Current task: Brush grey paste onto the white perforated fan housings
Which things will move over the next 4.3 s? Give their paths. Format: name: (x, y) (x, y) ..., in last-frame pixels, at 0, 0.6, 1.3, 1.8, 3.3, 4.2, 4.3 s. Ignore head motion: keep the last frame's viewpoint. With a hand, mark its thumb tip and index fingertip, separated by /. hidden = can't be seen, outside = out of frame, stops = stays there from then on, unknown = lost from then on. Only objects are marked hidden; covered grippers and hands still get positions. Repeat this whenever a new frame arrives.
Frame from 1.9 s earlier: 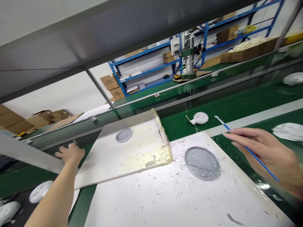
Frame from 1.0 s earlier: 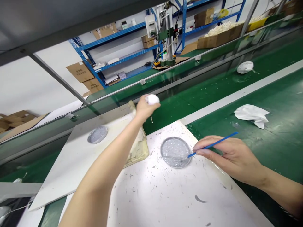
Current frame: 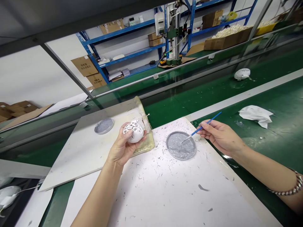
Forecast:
blue-handled brush: (201, 128) (203, 129) (200, 133) (204, 126) (208, 140) (208, 169) (199, 171)
white perforated fan housing: (134, 132) (136, 136) (140, 143) (142, 143) (156, 166) (165, 165) (167, 167)
left hand: (134, 129)/(130, 123) (136, 130)/(134, 122) (146, 138)/(138, 127) (150, 142)/(141, 127) (163, 150)/(158, 146) (174, 171)/(164, 152) (178, 176)/(166, 155)
right hand: (201, 123)/(199, 126) (199, 128)/(198, 129) (195, 132)/(194, 134) (203, 121)/(203, 124) (199, 142)/(199, 144) (200, 162)/(193, 167) (197, 169)/(184, 175)

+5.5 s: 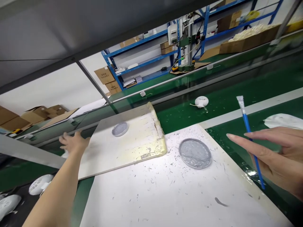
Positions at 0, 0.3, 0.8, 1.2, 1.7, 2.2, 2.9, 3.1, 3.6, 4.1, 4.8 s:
blue-handled brush: (279, 151) (300, 142) (285, 140) (262, 141) (240, 141) (220, 143) (210, 139) (211, 137) (212, 136) (217, 134) (215, 136)
white perforated fan housing: (66, 153) hidden hidden hidden (37, 167) hidden hidden hidden hidden hidden hidden
white perforated fan housing: (202, 102) (202, 102) (192, 105) (178, 100) (161, 143) (159, 152) (160, 152) (161, 152) (162, 153) stops
left hand: (94, 127)/(93, 134) (167, 104)/(163, 101) (197, 105)/(196, 104) (180, 99)/(178, 99) (156, 135)/(162, 134) (161, 141)/(160, 140) (164, 143)/(160, 140) (165, 144)/(161, 140) (165, 146)/(161, 140) stops

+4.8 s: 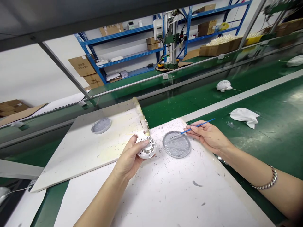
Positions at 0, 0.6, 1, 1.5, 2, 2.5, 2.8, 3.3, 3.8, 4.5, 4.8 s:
blue-handled brush: (193, 128) (195, 129) (199, 129) (208, 144) (219, 164) (214, 137) (229, 142) (214, 183) (221, 177) (217, 198) (221, 184)
white perforated fan housing: (146, 147) (147, 148) (155, 155) (161, 159) (159, 159) (162, 161) (170, 178) (179, 191) (181, 186) (184, 215) (182, 186)
left hand: (150, 140)/(146, 135) (151, 141)/(147, 135) (151, 141)/(154, 142) (156, 145)/(160, 145) (155, 144)/(158, 145) (157, 146)/(162, 145) (168, 156)/(172, 157) (179, 167)/(184, 164) (178, 163)/(182, 159) (191, 189)/(196, 183) (179, 164)/(183, 159)
right hand: (189, 126)/(192, 126) (192, 124)/(195, 126) (199, 124)/(199, 127) (199, 145)/(203, 145) (209, 166)/(206, 166) (208, 136)/(211, 137) (212, 142)/(209, 139) (193, 179)/(186, 178) (196, 176)/(189, 175) (202, 211)/(188, 210) (209, 190)/(190, 185)

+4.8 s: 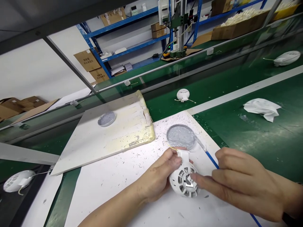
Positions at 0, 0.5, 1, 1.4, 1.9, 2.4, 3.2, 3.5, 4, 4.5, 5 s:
blue-handled brush: (227, 180) (225, 181) (224, 182) (222, 184) (222, 186) (222, 125) (212, 111) (210, 122) (200, 127) (198, 121) (199, 121)
white perforated fan housing: (184, 178) (180, 167) (180, 169) (180, 173) (179, 171) (61, 119) (45, 141) stops
white perforated fan housing: (183, 95) (183, 95) (183, 95) (183, 95) (183, 95) (183, 95) (159, 94) (146, 103) (132, 121) (130, 123) (136, 130)
left hand: (182, 157)/(187, 152) (193, 183)/(176, 142) (187, 178)/(176, 143) (187, 185)/(178, 148) (183, 180)/(178, 148) (82, 119)/(76, 115) (162, 101)/(160, 99) (137, 104)/(146, 103) (139, 119)/(130, 111) (144, 122)/(139, 118) (158, 137)/(146, 121)
right hand: (213, 185)/(192, 178) (212, 180)/(191, 172) (211, 187)/(189, 176) (201, 183)/(188, 176) (198, 182)/(187, 177) (209, 124)/(201, 120) (214, 106)/(207, 110) (203, 122)/(197, 124) (193, 129)/(189, 130) (199, 115)/(200, 120) (197, 117)/(200, 118)

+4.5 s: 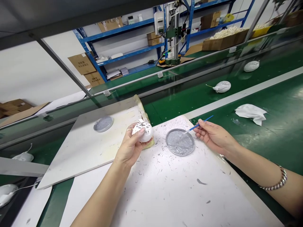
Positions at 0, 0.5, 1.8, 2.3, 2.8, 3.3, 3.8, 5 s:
blue-handled brush: (196, 126) (197, 126) (213, 142) (219, 142) (239, 148) (212, 175) (204, 170) (218, 123)
white perforated fan housing: (143, 132) (147, 138) (167, 158) (167, 158) (171, 160) (177, 165) (176, 164) hidden
left hand: (144, 128)/(139, 123) (159, 143)/(147, 127) (167, 144)/(166, 145) (173, 159)/(166, 143) (181, 167)/(172, 147) (191, 177)/(181, 152) (187, 174)/(177, 154) unknown
right hand: (197, 120)/(198, 124) (195, 121)/(197, 123) (204, 142)/(206, 143) (207, 142)/(209, 144) (219, 150)/(209, 152) (203, 168)/(189, 169) (205, 171)/(188, 169) (211, 123)/(201, 115)

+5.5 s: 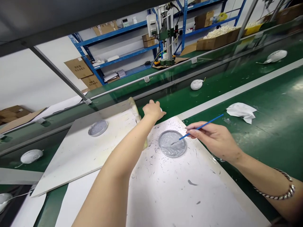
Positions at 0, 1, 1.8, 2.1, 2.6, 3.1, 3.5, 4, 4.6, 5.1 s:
blue-handled brush: (199, 128) (189, 138) (190, 127) (191, 126) (194, 130) (216, 158) (215, 153) (201, 137) (216, 190) (207, 188)
white perforated fan housing: (159, 111) (104, 136) (125, 145) (137, 149) (155, 156) (156, 158) (155, 158) (160, 163) (173, 188) (169, 168)
left hand: (165, 113)/(157, 106) (109, 123)/(119, 121) (147, 147)/(135, 129) (150, 144)/(145, 132) (165, 165)/(159, 139) (166, 168)/(161, 140) (164, 168)/(160, 139) (168, 179)/(166, 144) (176, 220)/(185, 166) (180, 178)/(173, 145)
right hand: (190, 131)/(186, 129) (179, 140)/(180, 142) (187, 121)/(191, 126) (189, 121)/(191, 124) (192, 123)/(194, 127) (198, 159)/(195, 159) (203, 156)/(204, 155) (202, 134)/(203, 134) (188, 178)/(183, 179) (193, 173)/(178, 172)

